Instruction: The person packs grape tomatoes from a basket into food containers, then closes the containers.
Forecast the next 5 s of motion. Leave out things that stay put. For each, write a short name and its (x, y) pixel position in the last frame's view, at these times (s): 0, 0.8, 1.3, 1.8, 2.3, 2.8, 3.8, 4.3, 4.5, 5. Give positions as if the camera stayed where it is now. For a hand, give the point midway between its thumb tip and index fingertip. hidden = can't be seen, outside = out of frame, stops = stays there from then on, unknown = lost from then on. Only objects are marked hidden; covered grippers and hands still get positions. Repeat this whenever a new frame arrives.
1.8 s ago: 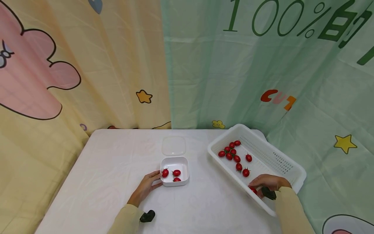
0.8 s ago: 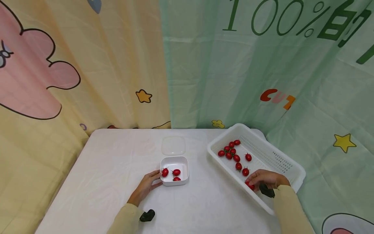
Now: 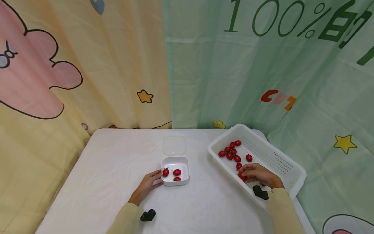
red grape tomato: (243, 176) (232, 165) (228, 158) (217, 156) (203, 157) (191, 161) (185, 168) (184, 178) stops
right hand: (240, 174) (232, 163) (227, 156) (216, 153) (201, 155) (189, 159) (185, 165) (191, 161) (196, 159) (211, 154)

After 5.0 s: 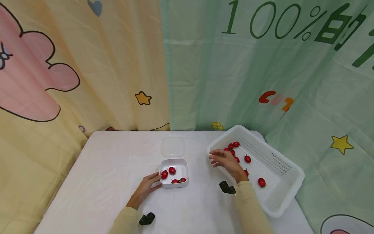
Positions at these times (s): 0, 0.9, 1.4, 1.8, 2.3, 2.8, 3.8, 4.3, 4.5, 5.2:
red grape tomato: (238, 168) (238, 168) (238, 168) (238, 168) (238, 168) (234, 167) (230, 168) (230, 168) (229, 167) (227, 165)
right hand: (210, 156) (228, 155) (234, 157) (237, 161) (239, 163) (236, 167) (228, 170) (226, 169) stops

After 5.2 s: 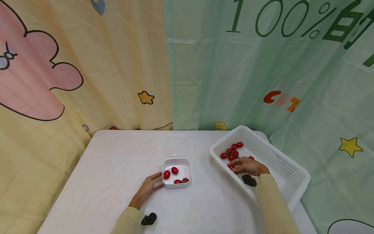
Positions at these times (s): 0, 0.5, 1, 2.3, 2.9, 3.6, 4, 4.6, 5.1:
red grape tomato: (231, 166) (229, 163) (227, 161) (205, 158) (191, 163) (187, 165) (181, 174) stops
right hand: (229, 169) (227, 164) (226, 161) (203, 158) (189, 163) (185, 166) (186, 165) (197, 158) (210, 152)

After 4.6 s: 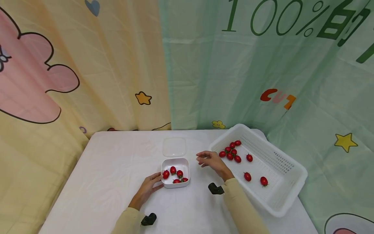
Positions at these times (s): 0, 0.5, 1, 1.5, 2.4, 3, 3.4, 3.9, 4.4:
red grape tomato: (222, 154) (222, 154) (222, 154) (222, 154) (224, 158) (227, 164) (224, 160) (222, 157) (218, 156)
right hand: (196, 158) (209, 151) (218, 146) (222, 147) (224, 154) (221, 163) (221, 162) (220, 157) unknown

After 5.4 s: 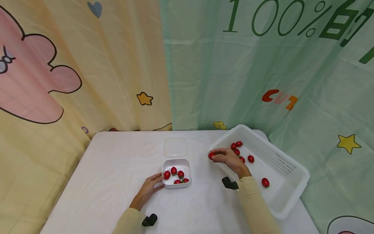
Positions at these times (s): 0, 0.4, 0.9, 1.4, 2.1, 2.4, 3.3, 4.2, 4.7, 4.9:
red grape tomato: (212, 155) (203, 158) (195, 161) (190, 163) (187, 163) (184, 170) stops
right hand: (210, 155) (202, 158) (193, 161) (187, 163) (186, 163) (187, 163) (201, 157) (218, 155) (232, 157) (236, 159)

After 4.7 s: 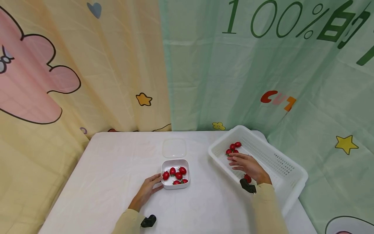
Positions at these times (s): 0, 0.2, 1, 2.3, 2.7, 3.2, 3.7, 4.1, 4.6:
red grape tomato: (248, 178) (248, 178) (248, 178) (242, 178) (240, 178) (239, 177) (235, 173) (233, 169) (231, 166)
right hand: (232, 158) (235, 159) (246, 164) (239, 176) (236, 177) (234, 178) (233, 175) (231, 171) (230, 168)

